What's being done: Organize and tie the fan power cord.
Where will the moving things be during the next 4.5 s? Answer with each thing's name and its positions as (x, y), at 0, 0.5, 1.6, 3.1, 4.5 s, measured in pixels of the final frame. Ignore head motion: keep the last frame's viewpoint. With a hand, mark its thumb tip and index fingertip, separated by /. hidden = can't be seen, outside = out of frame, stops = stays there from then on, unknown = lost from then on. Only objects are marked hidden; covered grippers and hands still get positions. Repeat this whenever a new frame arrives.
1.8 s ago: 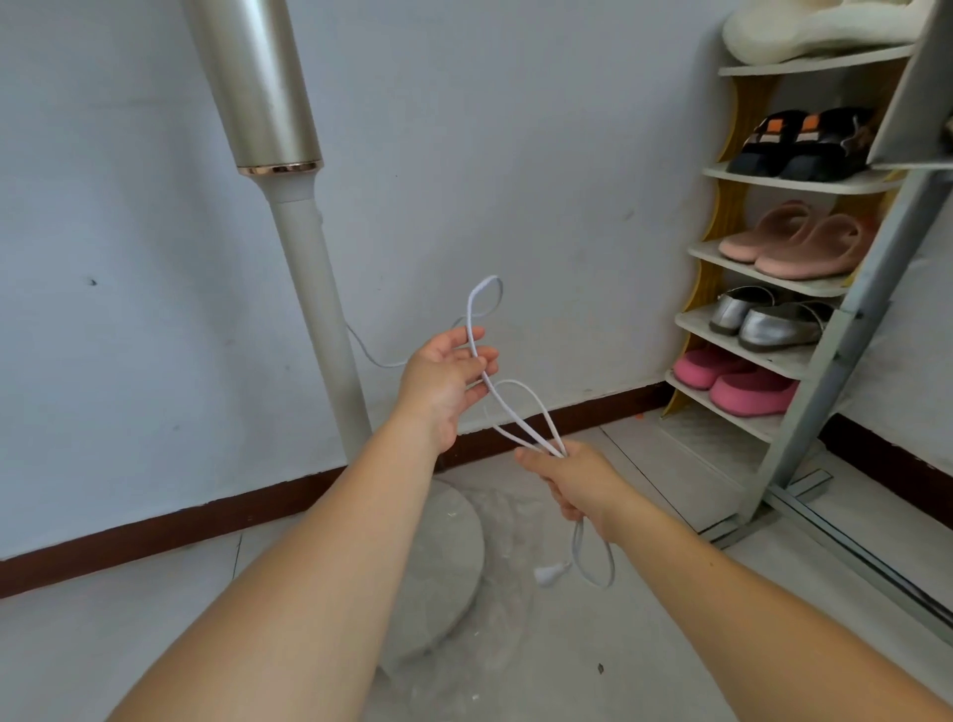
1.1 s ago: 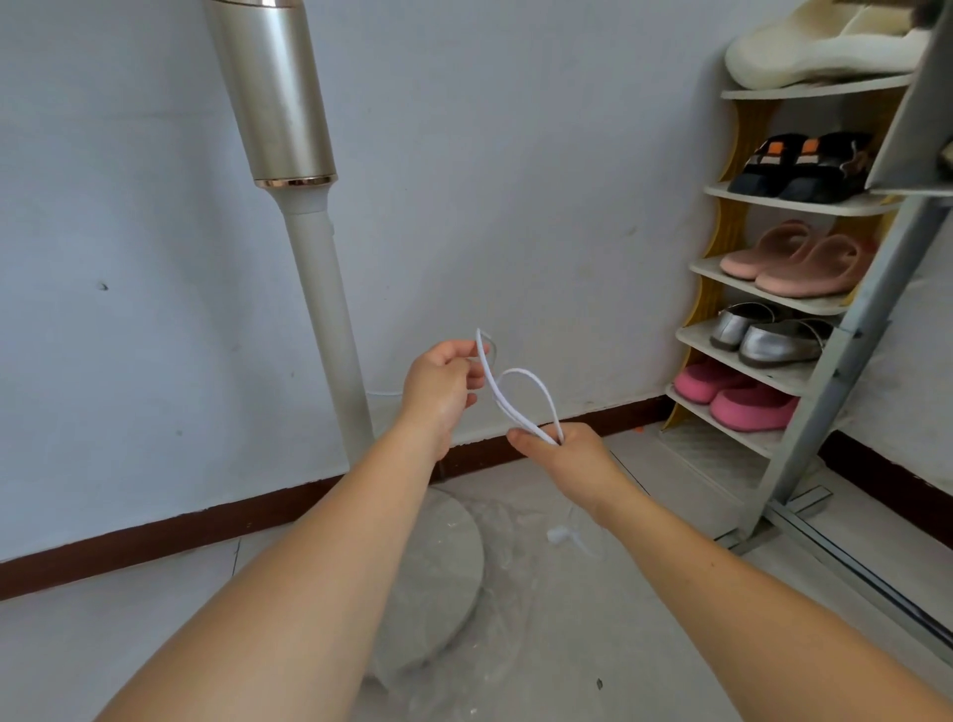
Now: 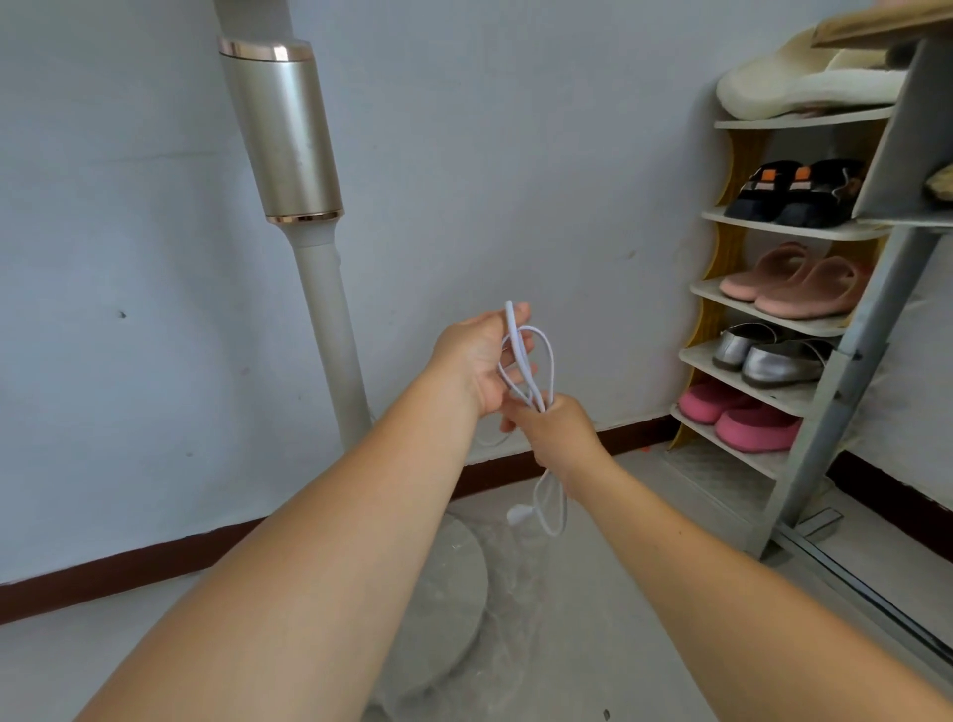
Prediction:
white power cord: (538, 402) (586, 375) (520, 379) (454, 162) (462, 143)
left hand: (532, 315)/(533, 323) (455, 382)/(462, 381) (479, 384)/(498, 380) (365, 142)/(376, 159) (383, 168)/(376, 142)
right hand: (495, 394)/(504, 428) (584, 316)/(568, 371) (500, 346)/(475, 363) (412, 159)/(442, 151) (431, 144)/(436, 118)

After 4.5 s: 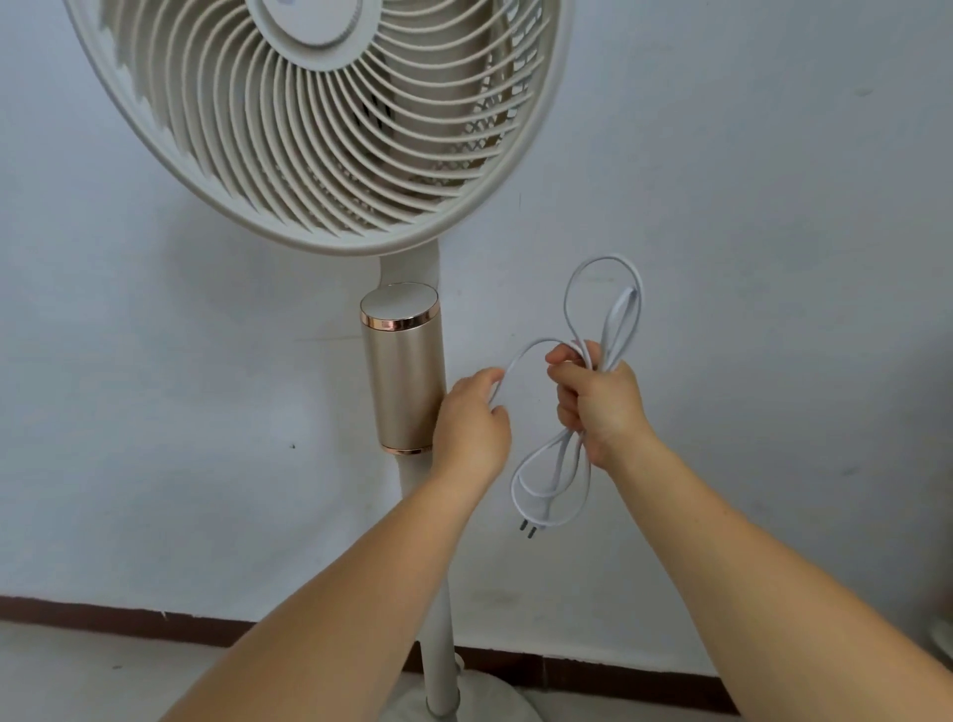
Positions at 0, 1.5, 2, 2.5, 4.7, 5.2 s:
white power cord: (585, 380) (537, 390) (535, 395) (544, 421) hidden hidden
left hand: (494, 400)/(496, 364) (478, 415)/(480, 381) (494, 427)/(533, 438) (512, 412)/(537, 399) unknown
right hand: (551, 375)/(554, 364) (536, 345)/(527, 381) (529, 350)/(535, 393) (536, 382)/(528, 416) outside outside

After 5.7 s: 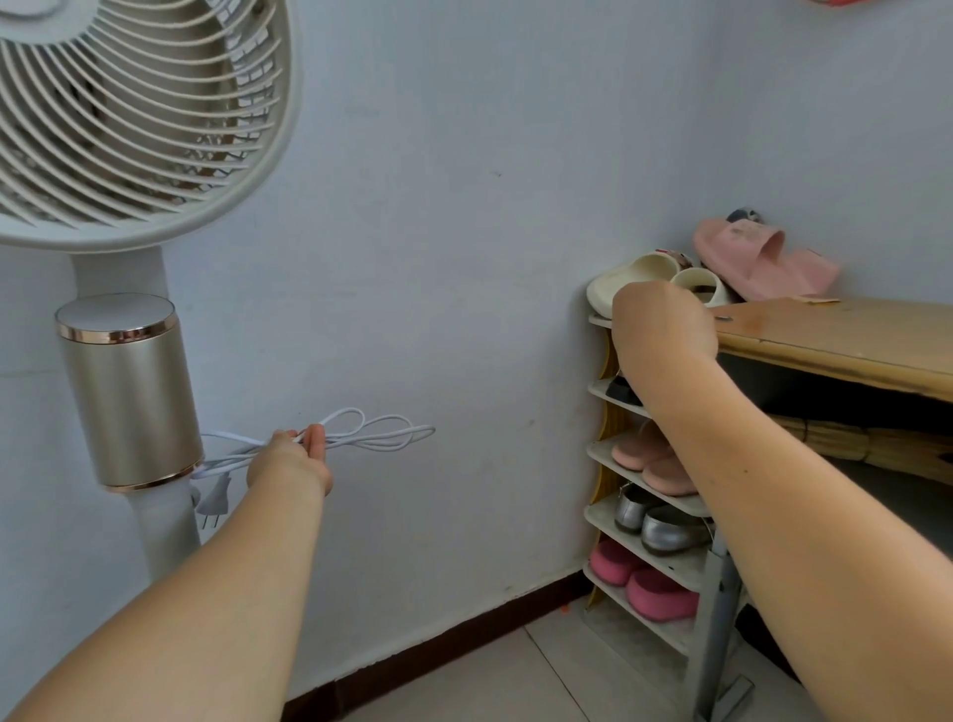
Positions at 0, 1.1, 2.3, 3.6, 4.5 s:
white power cord: (316, 442) (302, 455) (301, 460) stops
small twist tie: hidden (286, 438) (295, 457) (297, 461) (295, 464)
left hand: (304, 434)/(305, 440) (289, 433)/(300, 435) (298, 471)/(306, 445) (301, 473)/(306, 462) (302, 474)/(302, 473)
right hand: (655, 334)/(645, 341) (299, 438)/(283, 428) (305, 438)/(288, 442) (307, 464)/(307, 435) (303, 466)/(299, 446)

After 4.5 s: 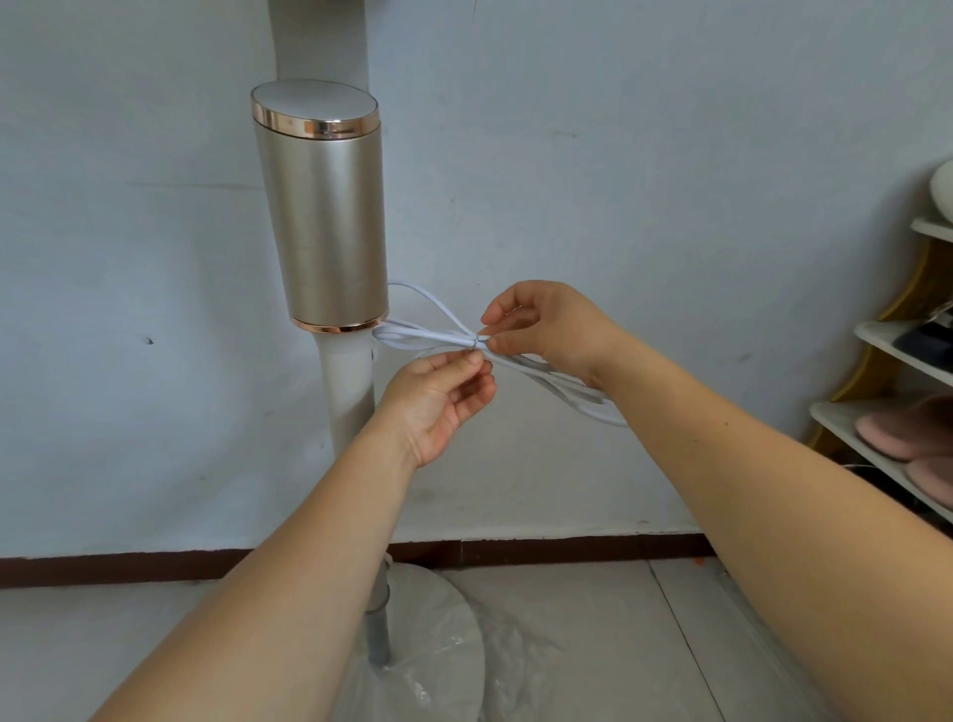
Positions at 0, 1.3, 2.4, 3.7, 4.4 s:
left hand: (482, 357)/(484, 357) (486, 358)/(489, 357) (469, 358)/(482, 360) (461, 368)/(462, 379) (459, 330)/(455, 323)
right hand: (488, 349)/(487, 324) (480, 367)/(472, 354) (479, 351)/(483, 360) (477, 349)/(466, 350) (478, 349)/(468, 343)

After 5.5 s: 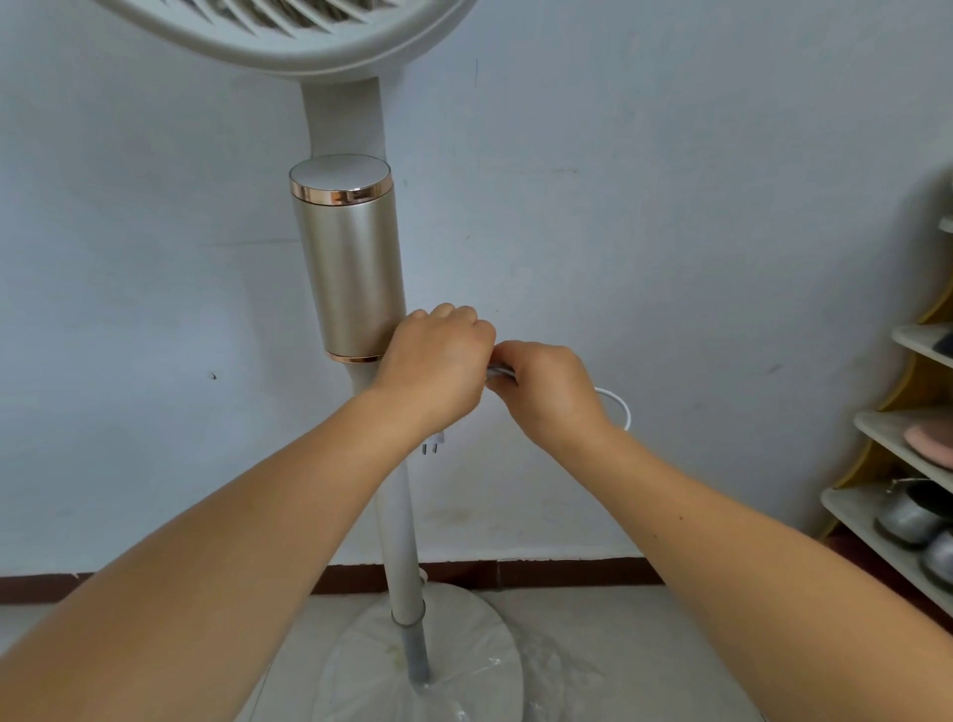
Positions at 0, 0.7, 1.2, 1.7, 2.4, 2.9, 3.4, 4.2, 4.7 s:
white power cord: (499, 371) (479, 388) (479, 379) (484, 379) (480, 382) (479, 382) (481, 386) (461, 444) (445, 432)
small twist tie: hidden hidden (474, 376) (474, 376) (471, 378) (470, 379) (465, 397) (456, 425) (444, 433)
left hand: (476, 341)/(474, 339) (464, 394)/(467, 390) (477, 385)/(481, 389) (465, 377)/(461, 378) (476, 393)/(484, 388) (470, 383)/(471, 384) (455, 369)/(457, 382) (444, 428)/(447, 429) (423, 442)/(453, 406)
right hand: (490, 366)/(486, 366) (491, 390)/(472, 391) (495, 384)/(482, 367) (490, 380)/(479, 364) (491, 386)/(478, 372) (489, 381)/(479, 367) (489, 385)/(478, 370) (455, 432)/(457, 419) (438, 451)/(439, 433)

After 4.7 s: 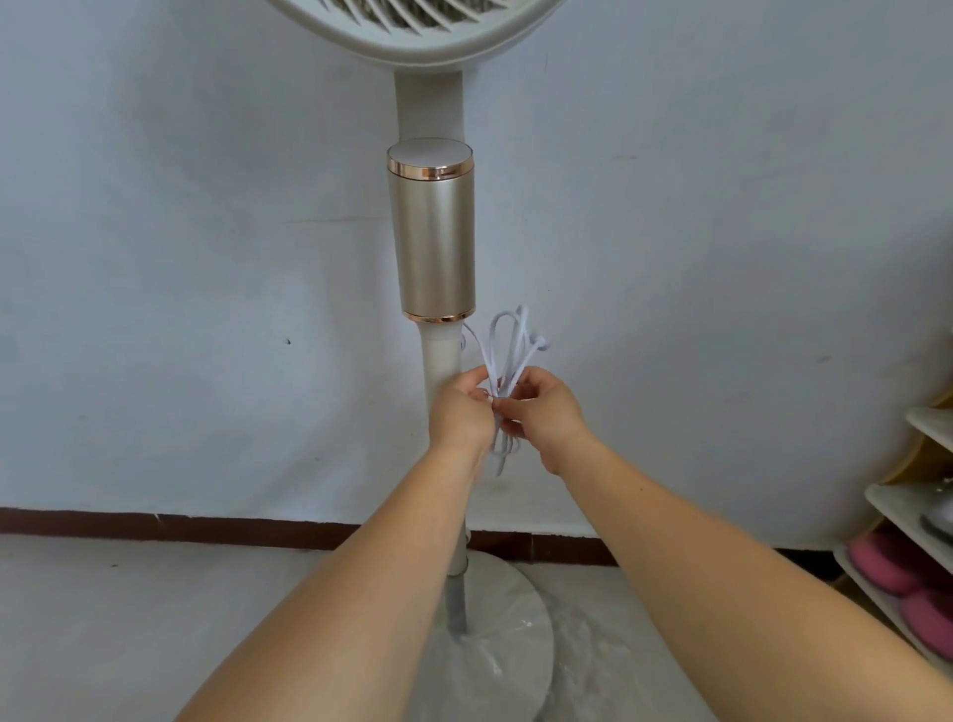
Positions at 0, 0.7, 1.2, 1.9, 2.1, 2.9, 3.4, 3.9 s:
white power cord: (500, 395) (481, 397) (471, 379) (432, 390) stops
left hand: (483, 400)/(510, 369) (438, 428)/(442, 399) (422, 414)/(421, 383) (409, 360)/(386, 285) (411, 397)/(396, 343) (457, 406)/(449, 379) stops
right hand: (494, 410)/(496, 393) (522, 411)/(506, 398) (469, 388)/(466, 375) (453, 362)/(460, 293) (463, 412)/(469, 368) (436, 420)/(436, 421) stops

